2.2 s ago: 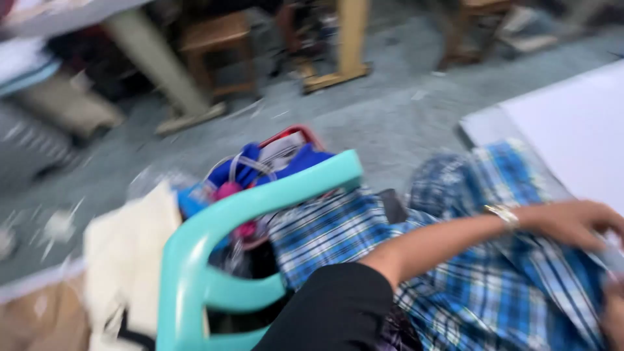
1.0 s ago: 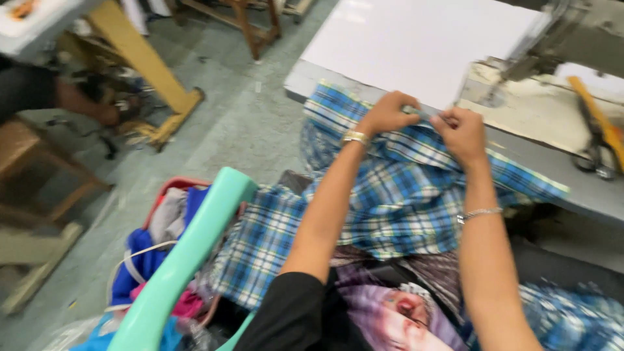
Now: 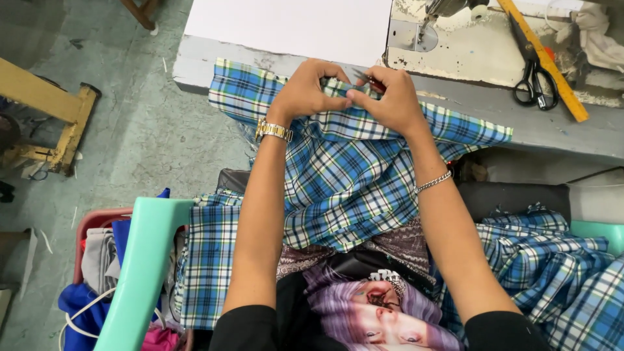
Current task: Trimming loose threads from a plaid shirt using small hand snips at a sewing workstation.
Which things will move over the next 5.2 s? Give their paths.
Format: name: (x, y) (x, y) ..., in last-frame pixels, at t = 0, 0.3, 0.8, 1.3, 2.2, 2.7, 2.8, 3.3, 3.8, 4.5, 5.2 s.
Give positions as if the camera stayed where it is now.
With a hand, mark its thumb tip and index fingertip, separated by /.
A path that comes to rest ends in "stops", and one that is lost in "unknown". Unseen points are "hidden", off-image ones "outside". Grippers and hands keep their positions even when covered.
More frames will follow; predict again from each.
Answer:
blue plaid shirt piece: (346, 166) (347, 160) (396, 164) (383, 158) (383, 149) (369, 154) stops
small red thread snips: (371, 82) (378, 89) (462, 90) (446, 90) (424, 68) (417, 78) (416, 79) (411, 81) (409, 84) (408, 84) (401, 85)
left hand: (351, 98)/(347, 96) (341, 90)/(333, 98) (408, 88)/(402, 93) (393, 87)/(394, 85) (386, 74)/(383, 83) (385, 79)/(385, 87) (386, 79)/(386, 88) (389, 73)/(387, 85) (382, 79)/(391, 79) (384, 76)/(392, 78) (380, 79)/(387, 81)
right hand: (350, 92)/(362, 94) (359, 91)/(380, 104) (434, 96)/(442, 101) (424, 93)/(432, 96) (412, 69)/(415, 69) (400, 78)/(413, 79) (400, 78)/(412, 79) (394, 83)/(409, 83) (393, 84)/(403, 83) stops

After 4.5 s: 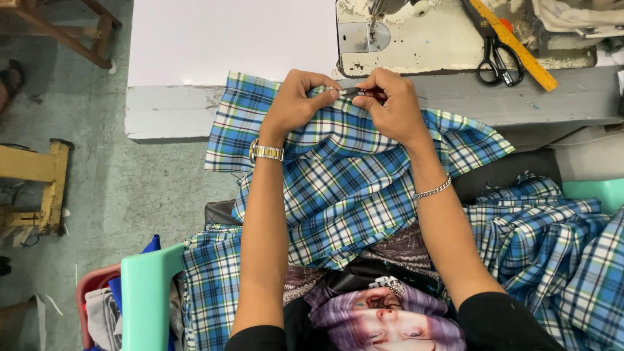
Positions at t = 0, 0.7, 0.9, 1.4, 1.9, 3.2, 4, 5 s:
small red thread snips: (366, 93) (358, 95) (359, 94) (358, 95) (358, 96) (359, 99) (353, 97) (349, 98)
left hand: (338, 93)/(346, 93) (335, 95)/(342, 97) (335, 94)/(345, 96) (333, 97)/(344, 97) (337, 97)/(345, 97) (336, 105)/(340, 103) (331, 102)/(336, 101) (334, 106)/(332, 103)
right hand: (350, 97)/(360, 90) (346, 100)/(357, 92) (347, 99)/(357, 92) (346, 100)/(357, 93) (345, 100)/(357, 96) (343, 102)/(354, 96) (339, 103)/(350, 94) (334, 105)/(346, 97)

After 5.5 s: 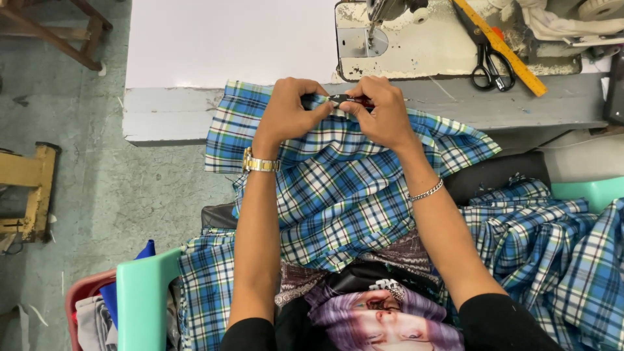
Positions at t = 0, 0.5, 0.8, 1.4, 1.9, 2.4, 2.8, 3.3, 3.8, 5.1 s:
blue plaid shirt piece: (336, 180) (339, 178) (340, 179) (345, 181) (351, 182) (354, 182) (338, 176) (340, 176) (341, 179) (344, 185)
small red thread snips: (351, 98) (350, 100) (351, 100) (362, 98) (377, 115) (398, 103) (372, 85) (352, 112) (349, 128) (343, 102)
left hand: (332, 104)/(333, 106) (335, 106)/(336, 107) (338, 105)/(338, 105) (341, 105)/(338, 110) (319, 111)/(321, 118) (356, 112)/(352, 115) (333, 92)/(333, 94) (332, 92)/(333, 96) (325, 92)/(324, 99) (329, 110)/(332, 114)
right hand: (338, 104)/(351, 99) (335, 108)/(348, 99) (337, 107)/(350, 100) (343, 106)/(352, 100) (363, 119)/(374, 121) (381, 109)/(390, 110) (359, 88)/(365, 84) (344, 107)/(343, 101) (343, 123)/(342, 123) (328, 108)/(342, 101)

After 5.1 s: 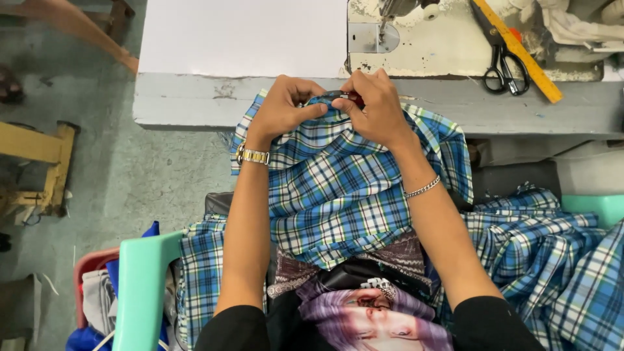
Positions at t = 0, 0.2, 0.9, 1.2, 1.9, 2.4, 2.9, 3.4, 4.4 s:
left hand: (331, 104)/(334, 108) (327, 105)/(333, 105) (312, 103)/(316, 109) (326, 111)/(327, 109) (323, 115)/(325, 110) (324, 113)/(323, 109) (326, 115)/(326, 111) (329, 115)/(327, 110) (324, 119)/(324, 113)

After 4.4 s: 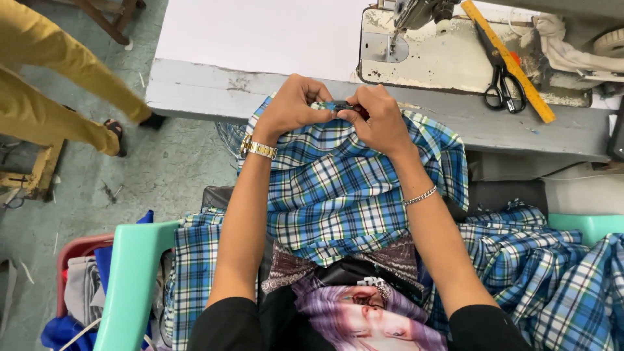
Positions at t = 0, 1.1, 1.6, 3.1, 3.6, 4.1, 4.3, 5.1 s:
blue plaid shirt piece: (343, 182) (342, 180) (346, 182) (346, 181) (352, 182) (360, 176) (354, 179) (366, 230)
small red thread snips: (351, 106) (350, 108) (349, 109) (355, 112) (381, 108) (509, 156) (443, 140) (391, 185)
left hand: (336, 116)/(335, 110) (334, 118)/(333, 113) (333, 119)/(332, 113) (339, 123)/(346, 98) (345, 120)/(346, 96) (340, 109)/(341, 98) (337, 113)/(337, 106) (356, 179)/(356, 186)
right hand: (339, 112)/(352, 107) (336, 113)/(349, 108) (336, 115)/(348, 109) (338, 118)/(351, 113) (373, 109)/(375, 106) (482, 143)/(478, 159) (417, 132)/(417, 124) (364, 175)/(365, 167)

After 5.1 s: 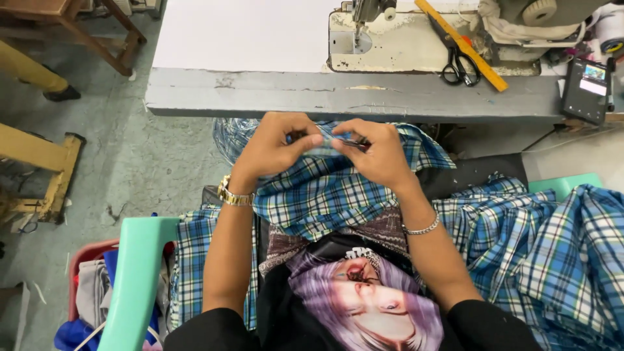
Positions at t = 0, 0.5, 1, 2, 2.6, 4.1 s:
blue plaid shirt piece: (336, 185) (331, 183) (329, 168) (327, 174) (317, 176) (313, 173)
small red thread snips: (355, 144) (357, 175) (349, 193) (358, 214) (364, 212) (360, 206)
left hand: (322, 139)/(323, 145) (326, 150)/(328, 163) (310, 152)/(315, 169) (327, 214)/(334, 204) (335, 206)/(333, 207) (328, 202)/(332, 208)
right hand: (331, 138)/(331, 132) (332, 170)/(340, 161) (327, 191)/(332, 187) (340, 205)/(341, 208) (342, 210)/(348, 197) (346, 206)/(352, 203)

